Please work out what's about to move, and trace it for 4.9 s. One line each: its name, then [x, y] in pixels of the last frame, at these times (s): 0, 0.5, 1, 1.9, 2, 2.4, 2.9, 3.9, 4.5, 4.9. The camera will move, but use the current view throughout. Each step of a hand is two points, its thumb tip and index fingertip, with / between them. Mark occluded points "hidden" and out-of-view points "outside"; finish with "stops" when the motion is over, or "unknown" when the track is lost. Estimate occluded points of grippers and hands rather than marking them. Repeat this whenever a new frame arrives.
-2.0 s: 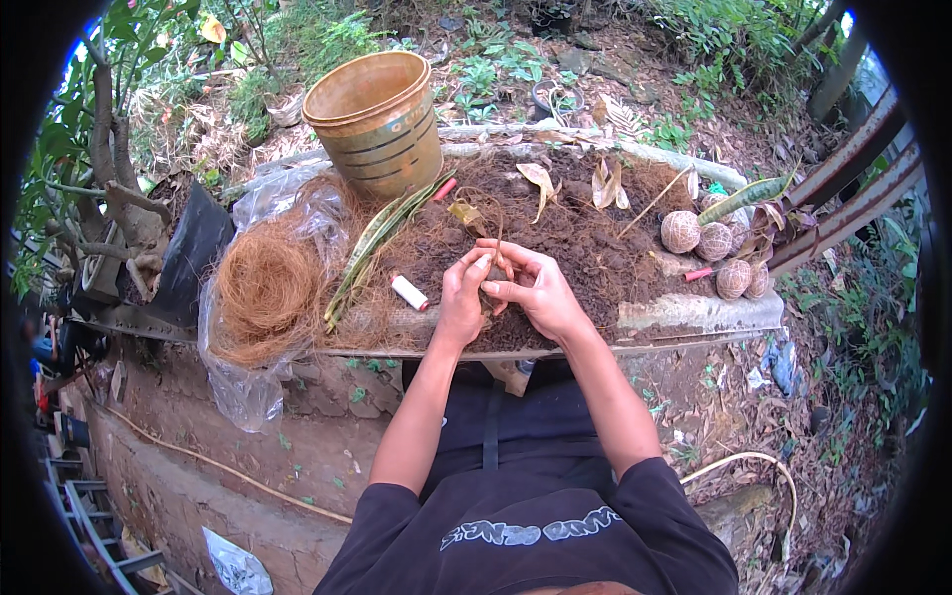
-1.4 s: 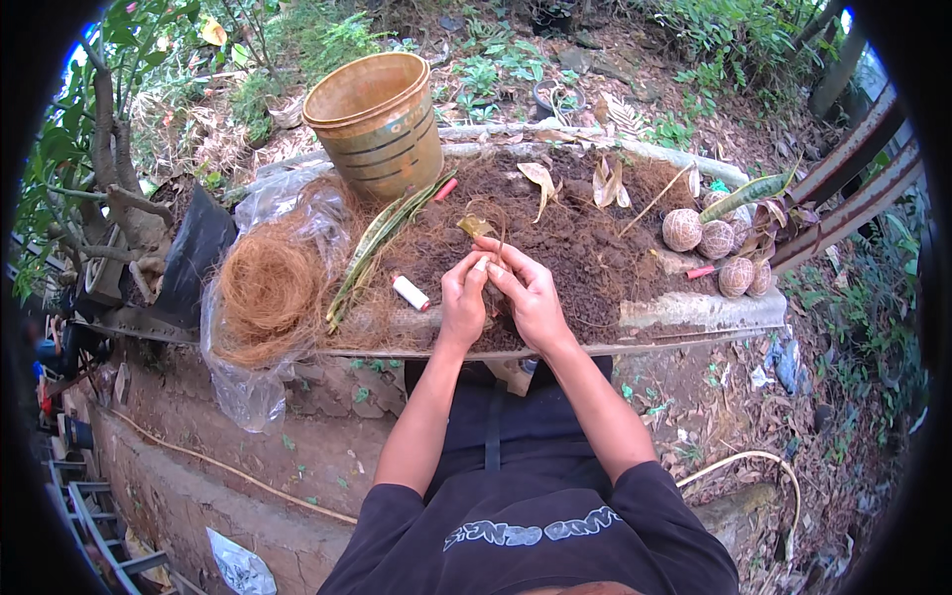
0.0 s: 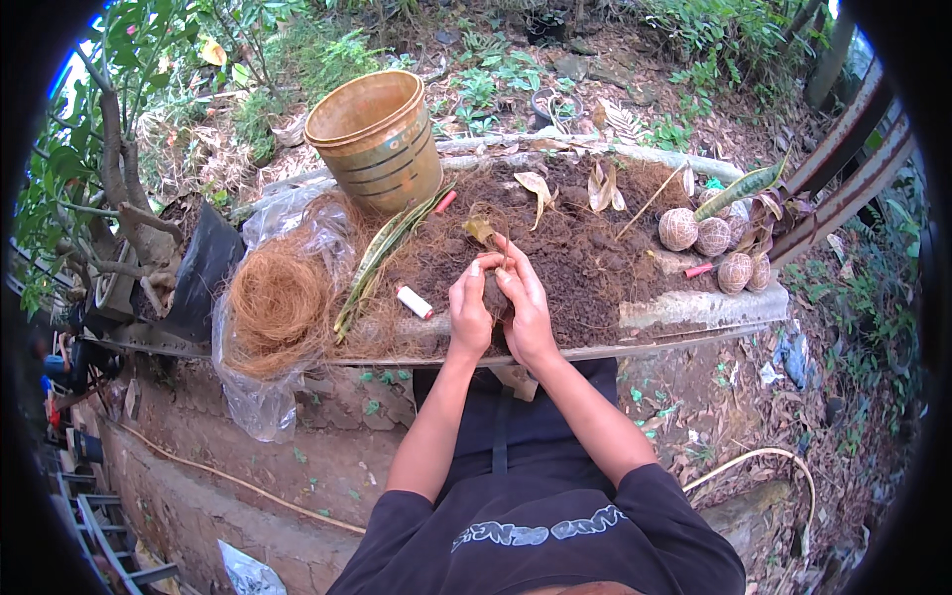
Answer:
soil ball with leafy seedling: [495, 295] [478, 278] [484, 288] [490, 274] [484, 278] [478, 279] [470, 273] [463, 278] [465, 278] [480, 283]
left hand: [473, 267]/[500, 258] [453, 258]/[484, 247] [464, 253]/[488, 252] [462, 241]/[492, 238] [457, 244]/[484, 241] [462, 250]/[479, 248] [461, 246]/[461, 239] [484, 262]/[477, 256] [483, 261]/[478, 255] [474, 260]/[485, 247]
right hand: [498, 274]/[495, 239] [488, 298]/[499, 253] [486, 316]/[490, 272] [492, 302]/[502, 259] [488, 305]/[494, 266] [487, 305]/[493, 282] [503, 282]/[502, 268] [547, 271]/[547, 256] [532, 295]/[520, 280] [523, 264]/[523, 249]

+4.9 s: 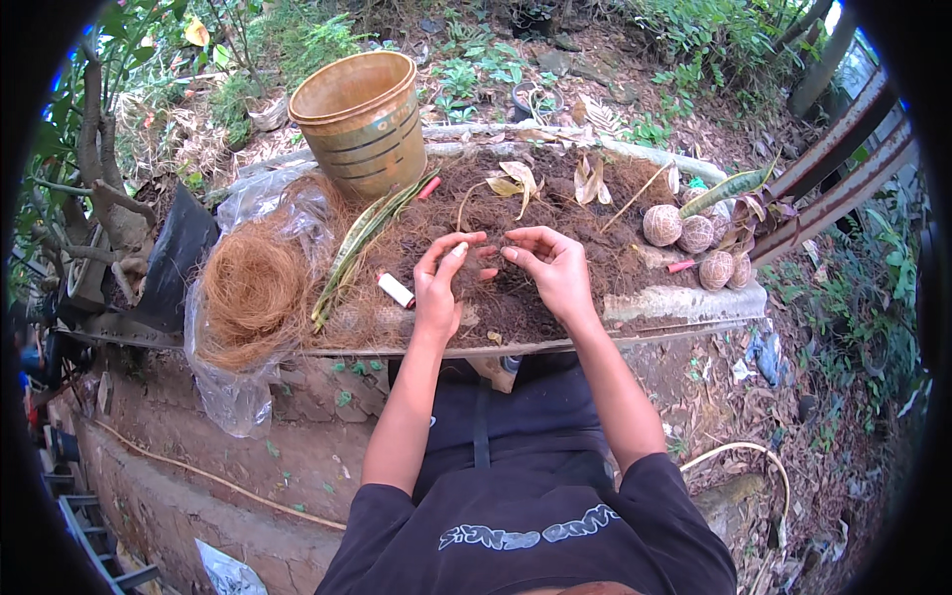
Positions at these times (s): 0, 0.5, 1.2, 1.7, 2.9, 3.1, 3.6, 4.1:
soil ball with leafy seedling: [464, 272] [473, 280] [482, 281] [489, 279] [488, 277] [487, 275] [473, 273] [474, 284]
left hand: [458, 248]/[470, 236] [459, 252]/[473, 235] [432, 255]/[491, 252] [469, 246]/[489, 254] [471, 256]/[466, 233] [467, 257]/[462, 230] [458, 245]/[444, 220] [457, 239]/[466, 223]
right hand: [508, 253]/[507, 239] [491, 266]/[488, 248] [501, 271]/[495, 255] [490, 281]/[495, 256] [497, 260]/[495, 222] [496, 255]/[494, 220] [488, 279]/[496, 229] [475, 309]/[463, 257]

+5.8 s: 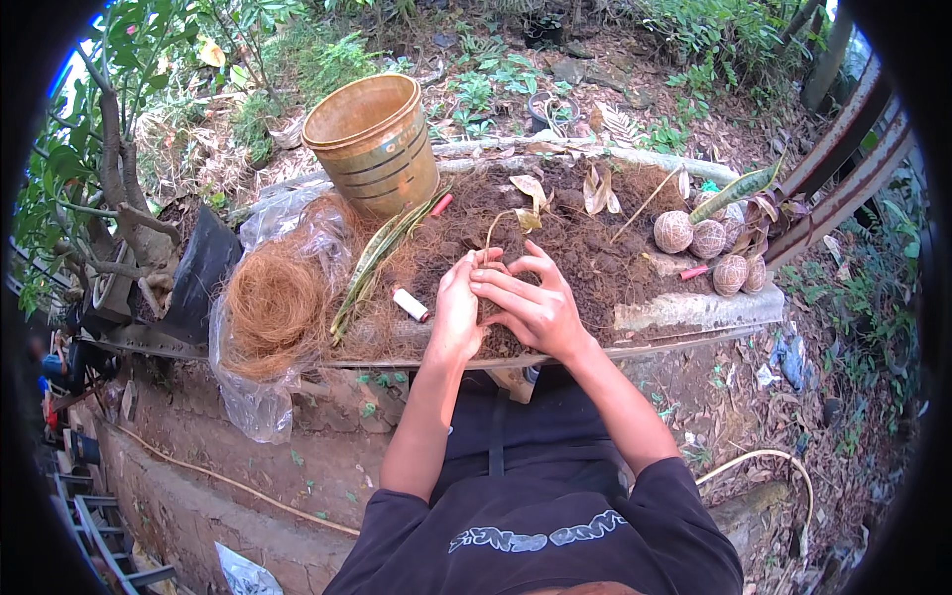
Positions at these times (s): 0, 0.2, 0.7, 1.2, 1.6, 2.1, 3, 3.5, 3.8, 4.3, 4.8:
soil ball with leafy seedling: [488, 300] [485, 292] [486, 289] [480, 284] [458, 284] [463, 294] [484, 294] stops
left hand: [470, 253]/[496, 252] [473, 247]/[500, 249] [479, 249]/[496, 255] [465, 240]/[480, 245] [472, 263]/[468, 263] [487, 280]/[471, 276] [450, 262]/[490, 260] [473, 258]/[493, 248] [468, 253]/[489, 248] [462, 254]/[483, 254] [465, 256]/[488, 260]
right hand: [491, 320]/[475, 284] [493, 317]/[477, 285] [495, 311]/[488, 295] [493, 298]/[479, 272] [538, 306]/[544, 282] [497, 317]/[492, 292] [539, 267]/[529, 251] [498, 302]/[489, 261] [484, 319]/[486, 259] [477, 331]/[477, 262] [480, 324]/[480, 271]

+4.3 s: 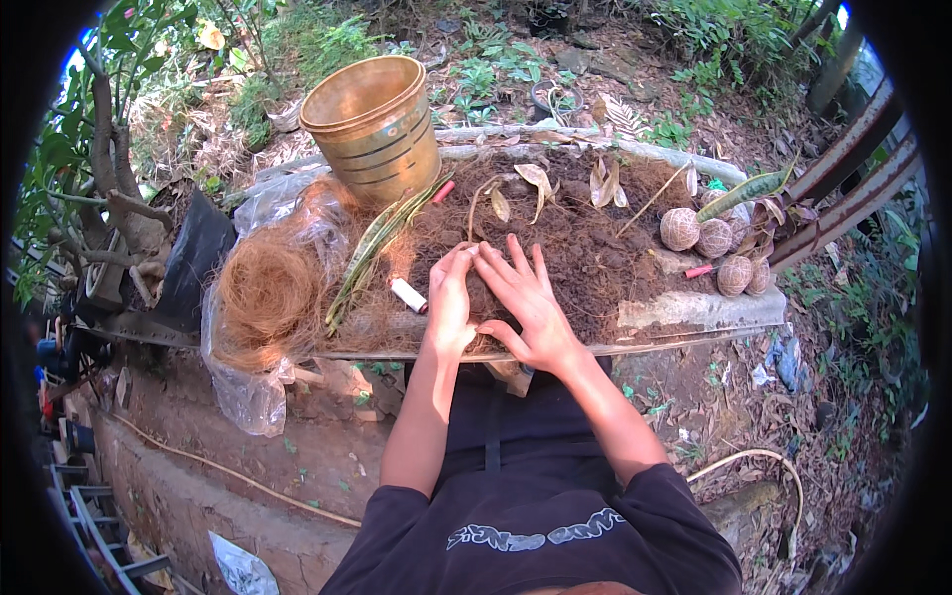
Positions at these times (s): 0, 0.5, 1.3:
right hand: [478, 328]/[480, 257] [481, 321]/[483, 266] [497, 309]/[494, 256]

